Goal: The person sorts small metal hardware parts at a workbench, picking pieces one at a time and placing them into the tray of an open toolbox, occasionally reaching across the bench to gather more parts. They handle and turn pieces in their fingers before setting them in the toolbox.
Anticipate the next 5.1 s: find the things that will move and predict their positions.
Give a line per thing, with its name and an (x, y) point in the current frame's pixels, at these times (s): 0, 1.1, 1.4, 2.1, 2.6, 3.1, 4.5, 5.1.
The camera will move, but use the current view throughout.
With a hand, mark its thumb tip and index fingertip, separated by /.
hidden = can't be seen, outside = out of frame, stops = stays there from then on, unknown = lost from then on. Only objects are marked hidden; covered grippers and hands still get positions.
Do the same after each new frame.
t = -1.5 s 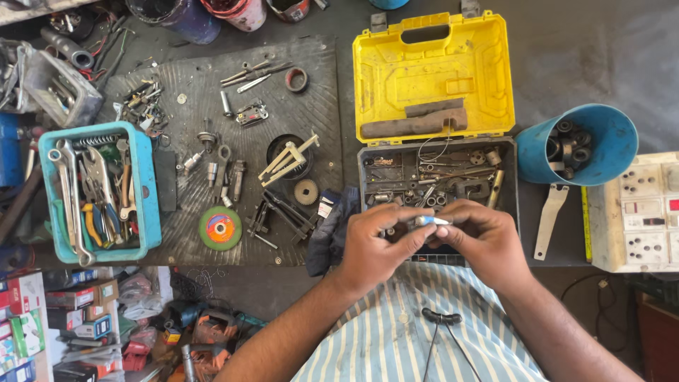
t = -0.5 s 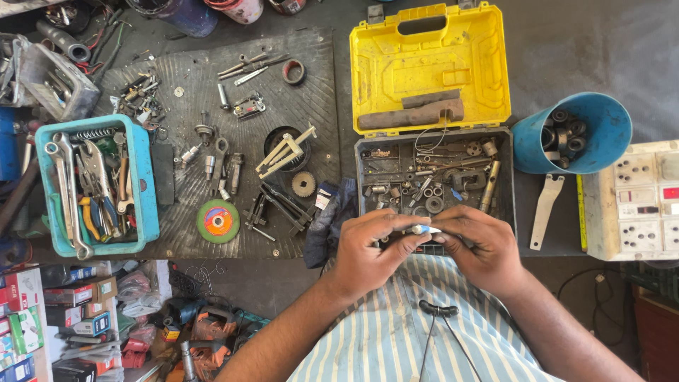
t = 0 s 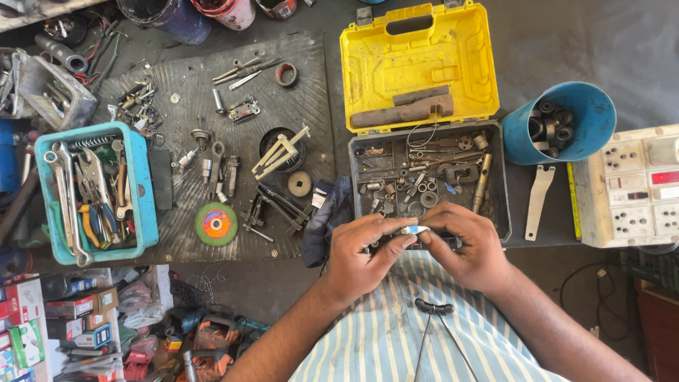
small blue and white tube: (414, 229) (350, 261) (330, 274) (323, 302) (318, 305) (334, 281) (365, 246) (291, 223)
bunch of dark metal rods: (377, 244) (337, 269) (321, 275) (324, 300) (320, 301) (337, 285) (367, 266) (320, 231)
left hand: (412, 241)/(412, 219) (366, 267)/(363, 255) (350, 272)/(342, 261) (348, 296)/(344, 291) (346, 297)/(340, 293) (359, 281)/(355, 269) (404, 268)/(376, 248) (336, 225)/(340, 211)
right hand: (424, 236)/(423, 230) (383, 263)/(384, 252) (372, 274)/(370, 261) (371, 283)/(364, 276) (374, 284)/(369, 278) (374, 262)/(380, 261) (406, 238)/(395, 239) (379, 215)/(377, 211)

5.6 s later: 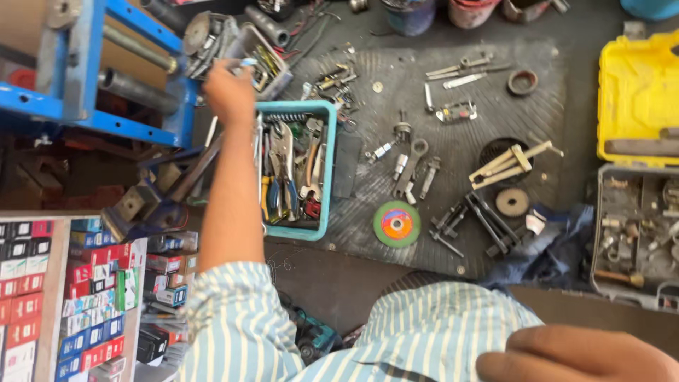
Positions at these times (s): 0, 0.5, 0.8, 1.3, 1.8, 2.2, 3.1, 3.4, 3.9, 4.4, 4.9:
bunch of dark metal rods: (381, 188) (300, 143) (439, 244) (473, 250) (521, 254) (489, 235) hidden hidden hidden hidden hidden
left hand: (249, 66)/(236, 62) (301, 114)/(299, 116) (450, 217)/(462, 211) (475, 216)/(494, 230) (485, 205)/(556, 220) (491, 203)/(492, 229) (301, 107)/(301, 81) (424, 129)/(422, 108) (548, 243)/(565, 216) (561, 246)/(574, 223) (563, 226)/(568, 212)
right hand: (509, 372)/(498, 344) outside outside/(453, 367) (550, 380)/(549, 367) (631, 295)/(639, 275) (636, 263)/(649, 247) (654, 280)/(665, 261) (616, 266)/(624, 245) (586, 250)/(593, 221) (615, 263)/(620, 250) (634, 257)/(640, 244)

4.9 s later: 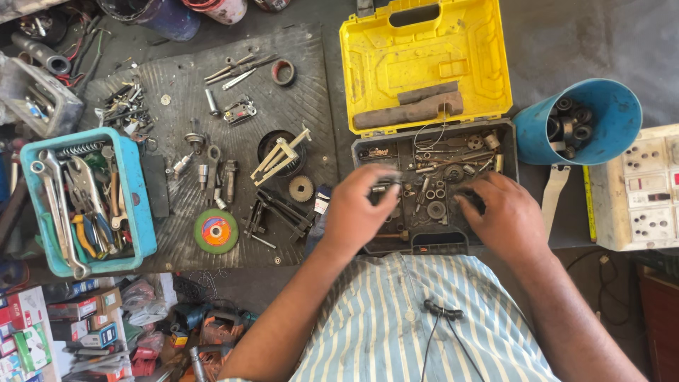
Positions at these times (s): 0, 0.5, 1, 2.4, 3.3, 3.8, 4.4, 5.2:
large flat metal washer: (436, 210) (436, 210) (436, 210) hidden hidden hidden (506, 199) (457, 192)
round metal gear disc: (453, 173) (453, 173) (453, 173) (453, 173) (453, 173) (453, 173) (453, 173) (442, 184)
left hand: (394, 189)/(395, 176) (408, 209)/(416, 188) (417, 205)/(411, 188) (425, 228)/(423, 220) (376, 148)/(370, 140) outside (328, 121)/(323, 112) (442, 189)/(444, 175)
right hand: (461, 201)/(465, 189) (443, 207)/(442, 180) (442, 209)/(436, 191) (463, 207)/(458, 193) (443, 213)/(450, 209) (464, 226)/(470, 214) (513, 195)/(520, 184) (454, 205)/(464, 178)

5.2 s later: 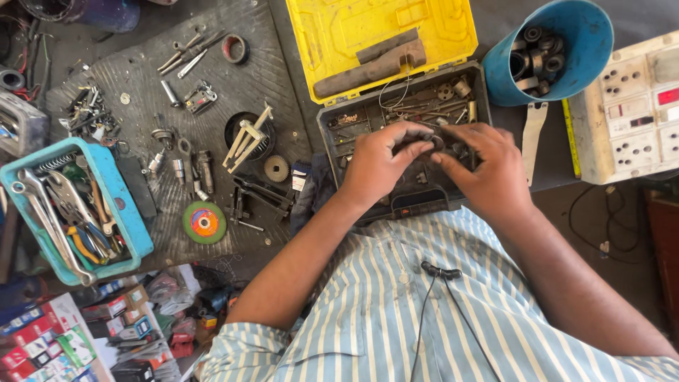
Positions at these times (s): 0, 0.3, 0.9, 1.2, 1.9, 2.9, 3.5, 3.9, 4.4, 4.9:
large flat metal washer: (437, 146) (435, 157) (445, 179) (521, 141) (554, 75) stops
round metal gear disc: (420, 141) (401, 138) hidden hidden hidden hidden hidden (362, 126) (364, 127) (367, 121)
bunch of metal bolts and pins: hidden hidden hidden hidden hidden (393, 125) (366, 151) (371, 167) (367, 173) (361, 148)
left hand: (426, 145)/(426, 130) (398, 143)/(405, 139) (397, 163)/(399, 147) (386, 164)/(388, 148) (419, 133)/(431, 105) (396, 116)/(405, 111) (359, 124)/(375, 140) (378, 128)/(379, 118) (365, 131)/(373, 125) (359, 111)/(381, 117)
right hand: (439, 160)/(447, 131) (448, 163)/(441, 154) (455, 182)/(460, 188) (526, 139)/(537, 156) (452, 168)/(465, 163) (454, 164)/(463, 161) (451, 132)/(451, 123) (425, 148)/(430, 139) (412, 154)/(407, 127) (402, 116)/(403, 96)

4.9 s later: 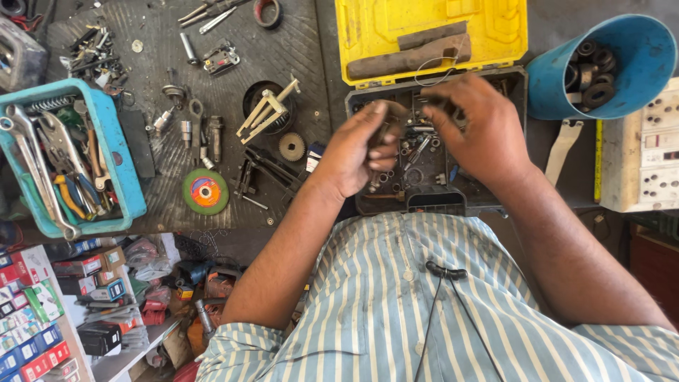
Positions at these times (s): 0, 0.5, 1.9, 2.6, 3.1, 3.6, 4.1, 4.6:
round metal gear disc: (393, 112) (337, 120) hidden hidden hidden outside outside outside
bunch of metal bolts and pins: (377, 140) (341, 161) (384, 183) (343, 189) (227, 120) (124, 60) (32, 5) (167, 10)
left hand: (382, 101)/(403, 111) (329, 121)/(339, 119) (404, 188)/(409, 171) (365, 194)/(364, 171) (113, 82)/(106, 79) outside outside (171, 18)/(176, 11)
right hand: (424, 114)/(429, 93) (428, 163)/(426, 150) (437, 184)/(443, 168) (379, 197)/(376, 181) (417, 152)/(419, 126) (491, 190)/(498, 176) (467, 208)/(475, 198) (436, 212)/(442, 199)

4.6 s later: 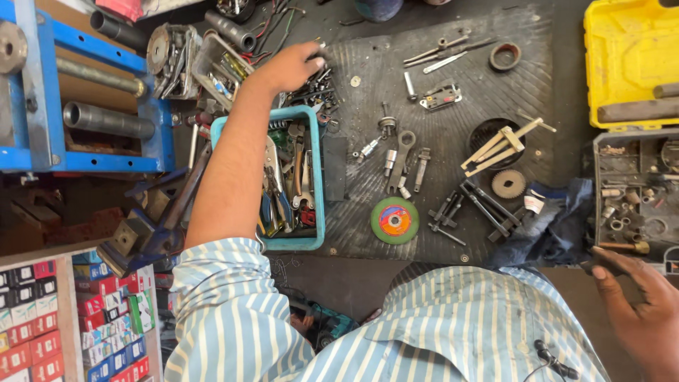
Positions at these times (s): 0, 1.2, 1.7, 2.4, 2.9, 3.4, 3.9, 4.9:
thin metal pin: hidden hidden hidden hidden (575, 170) (552, 178) (512, 150) (504, 137)
left hand: (324, 62)/(325, 56) (448, 131)/(448, 113) (535, 188)/(537, 177) (537, 178)/(533, 178) (565, 182)/(564, 167) (546, 182)/(551, 177) (512, 161)/(504, 162) (516, 152)/(511, 147)
right hand: (596, 269)/(602, 255) (634, 274)/(644, 256) (577, 199)/(579, 178) (555, 188)/(566, 174) (591, 176)/(595, 164) (570, 168)/(567, 161) (539, 175)/(546, 170) (576, 157)/(581, 145)

